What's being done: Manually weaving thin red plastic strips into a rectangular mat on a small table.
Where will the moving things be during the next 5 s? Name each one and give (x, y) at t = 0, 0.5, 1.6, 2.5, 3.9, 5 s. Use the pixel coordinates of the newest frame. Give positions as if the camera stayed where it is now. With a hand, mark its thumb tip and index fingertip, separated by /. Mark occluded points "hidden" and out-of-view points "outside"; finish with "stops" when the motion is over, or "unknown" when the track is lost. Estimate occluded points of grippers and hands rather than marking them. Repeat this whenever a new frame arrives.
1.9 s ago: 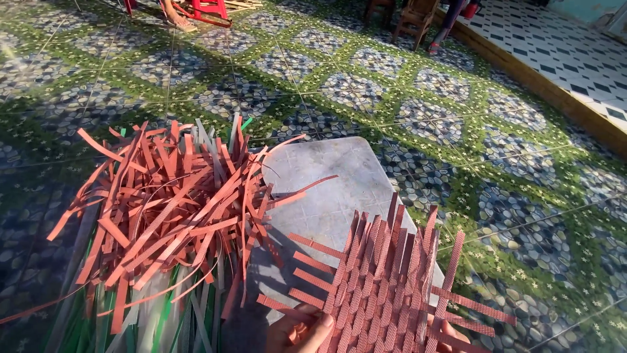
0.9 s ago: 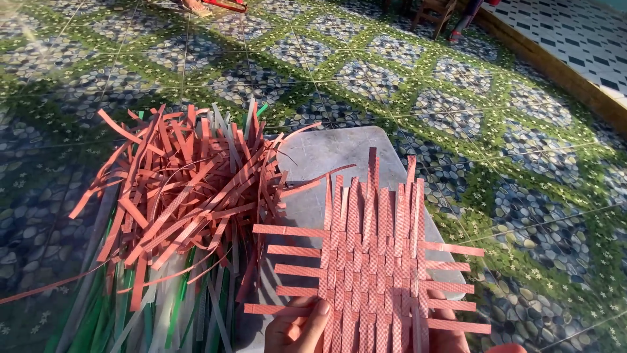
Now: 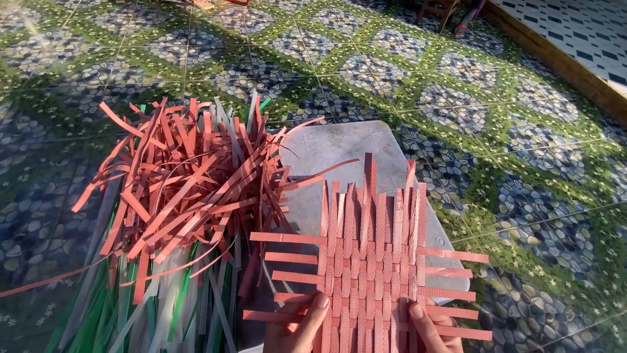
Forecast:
woven red strip mat: (370, 281) (369, 284) (367, 284) (433, 269) (378, 227) (378, 227)
left hand: (325, 298)/(323, 298) (325, 299)/(324, 299) (323, 298)/(322, 299) (331, 284)/(340, 264) unknown
right hand: (415, 311)/(417, 318) (415, 312)/(418, 320) (413, 313)/(415, 324) (453, 320)/(478, 297) unknown

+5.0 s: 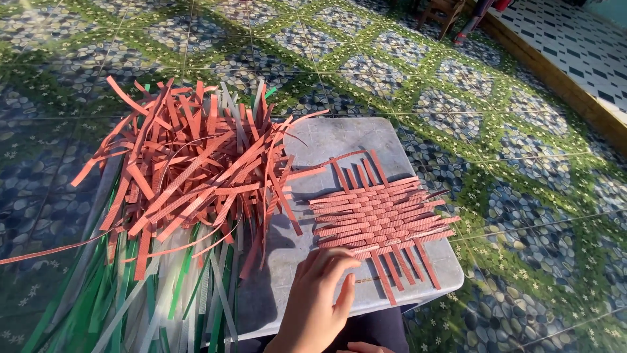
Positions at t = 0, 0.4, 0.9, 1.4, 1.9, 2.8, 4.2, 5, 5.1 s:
left hand: (350, 276)/(358, 265) (365, 256)/(371, 233) (361, 248)/(372, 229) (360, 254)/(368, 232) (376, 247)/(367, 233) (382, 234)/(374, 228) (387, 240)/(375, 227) (369, 248)/(375, 221) (368, 243)/(373, 221)

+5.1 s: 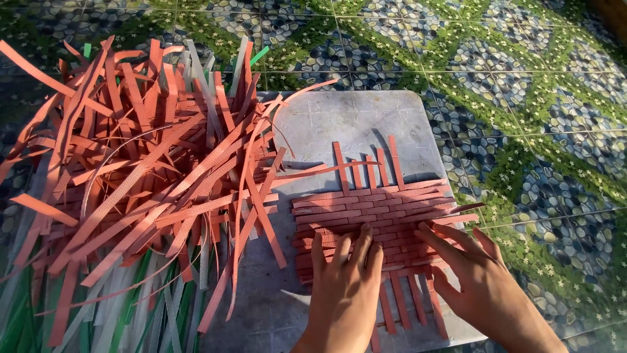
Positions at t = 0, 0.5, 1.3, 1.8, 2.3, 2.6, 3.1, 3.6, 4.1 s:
left hand: (368, 277)/(377, 248) (380, 285)/(377, 251) (375, 287)/(383, 254) (375, 288)/(383, 254) (372, 290)/(385, 245) (377, 286)/(385, 243) stops
right hand: (437, 273)/(419, 229) (493, 263)/(514, 243) (474, 266)/(467, 262) (475, 268)/(467, 263) (475, 267)/(469, 261) (475, 266)/(470, 262) (475, 266)/(468, 262) (475, 267)/(469, 260) (474, 254)/(468, 257)

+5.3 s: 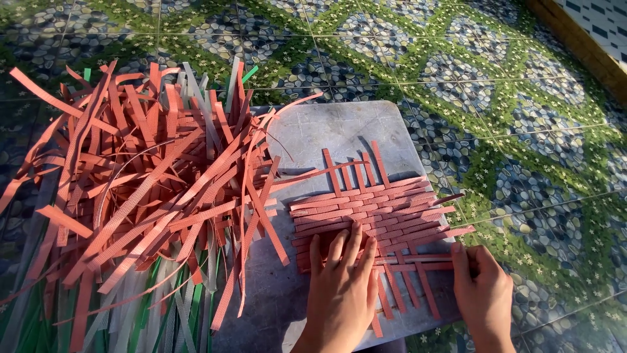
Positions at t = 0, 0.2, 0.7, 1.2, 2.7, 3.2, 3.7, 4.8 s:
pair of red plastic strips: (392, 264) (394, 272) (394, 300) (394, 300) hidden (188, 166) (217, 221) (217, 221)
right hand: (458, 249)/(463, 274) (459, 276)/(473, 305) (462, 315)/(470, 345) (463, 314)/(470, 344) unknown

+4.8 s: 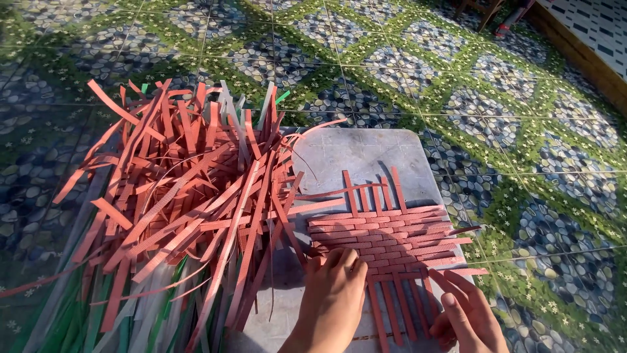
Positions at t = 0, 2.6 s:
woven red strip mat: (383, 245) outside
left hand: (356, 283)/(360, 273) outside

